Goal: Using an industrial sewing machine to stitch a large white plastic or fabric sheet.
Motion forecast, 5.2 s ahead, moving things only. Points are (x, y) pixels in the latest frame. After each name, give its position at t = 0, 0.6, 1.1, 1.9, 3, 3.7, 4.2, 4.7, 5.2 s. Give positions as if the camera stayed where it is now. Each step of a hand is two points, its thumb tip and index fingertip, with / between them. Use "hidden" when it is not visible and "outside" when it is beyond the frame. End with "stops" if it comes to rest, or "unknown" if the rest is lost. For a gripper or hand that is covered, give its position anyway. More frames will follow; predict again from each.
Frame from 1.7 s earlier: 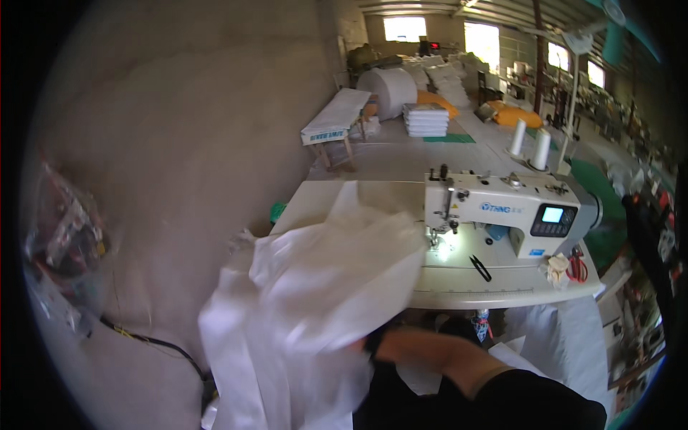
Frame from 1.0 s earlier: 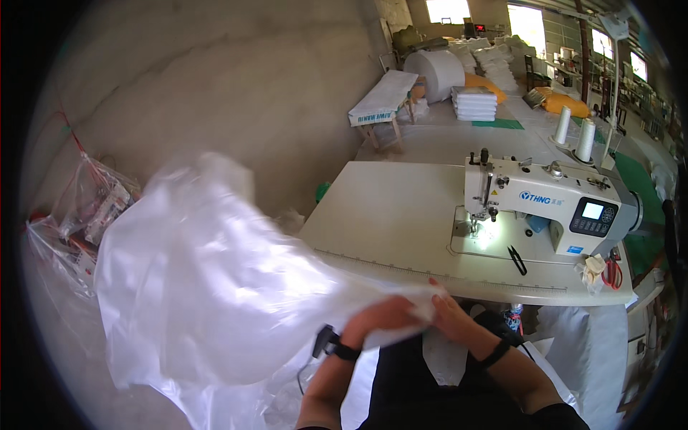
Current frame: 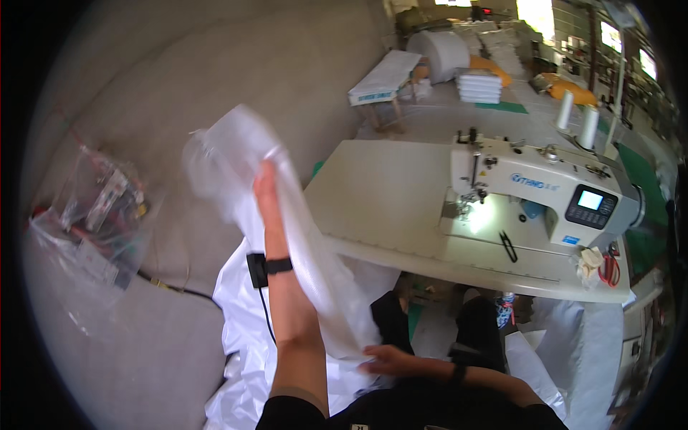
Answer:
large white woven plastic bag: (288, 279) (360, 265) (380, 273) (328, 298) (371, 277) (369, 272) (327, 287) (276, 316) (207, 332)
white woven plastic sheet: (531, 365) (531, 365) (531, 365) (531, 365) (531, 365) (599, 359) (671, 268) (348, 140) (334, 236)
left hand: (266, 164)/(283, 164) (356, 223)/(348, 209) (353, 203)/(354, 199) (372, 191)/(366, 186) (428, 218)/(423, 201) (417, 212)/(413, 199) (387, 229)/(387, 216) (201, 305)/(215, 291) (173, 339)/(179, 323)
right hand: (364, 369)/(361, 365) (397, 312)/(391, 303) (399, 300)/(386, 296) (402, 347)/(396, 310) (509, 404)/(548, 376) unknown

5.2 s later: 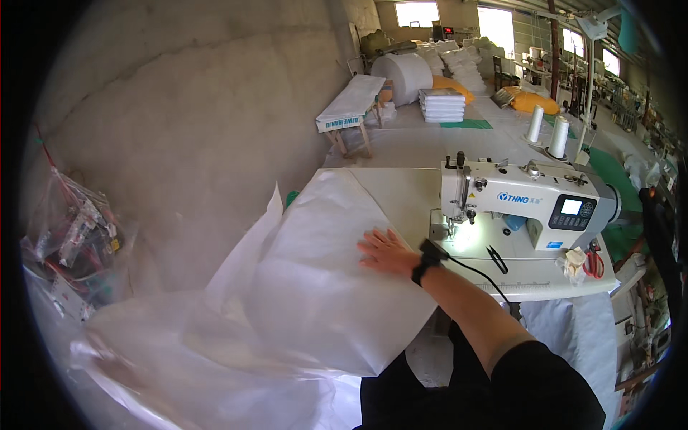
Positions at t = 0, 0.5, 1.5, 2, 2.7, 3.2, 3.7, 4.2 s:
large white woven plastic bag: (204, 376) (270, 258) (360, 316) (369, 325) (367, 322) (381, 321) (389, 320) (383, 312)
white woven plastic sheet: (328, 269) (361, 251) hidden hidden hidden hidden hidden hidden
left hand: (170, 386)/(174, 369) (319, 170)/(309, 161) (402, 253)/(393, 235) (406, 242)/(402, 235) (414, 242)/(411, 240) (440, 237)/(436, 231) (446, 229)/(443, 235) (442, 229)/(439, 233)
right hand: (363, 267)/(359, 245) (391, 310)/(381, 298) (400, 386)/(390, 389) (400, 410)/(385, 410) (447, 318)/(449, 326) (440, 245)/(441, 253) (441, 265)/(452, 235) (437, 317)/(430, 318)

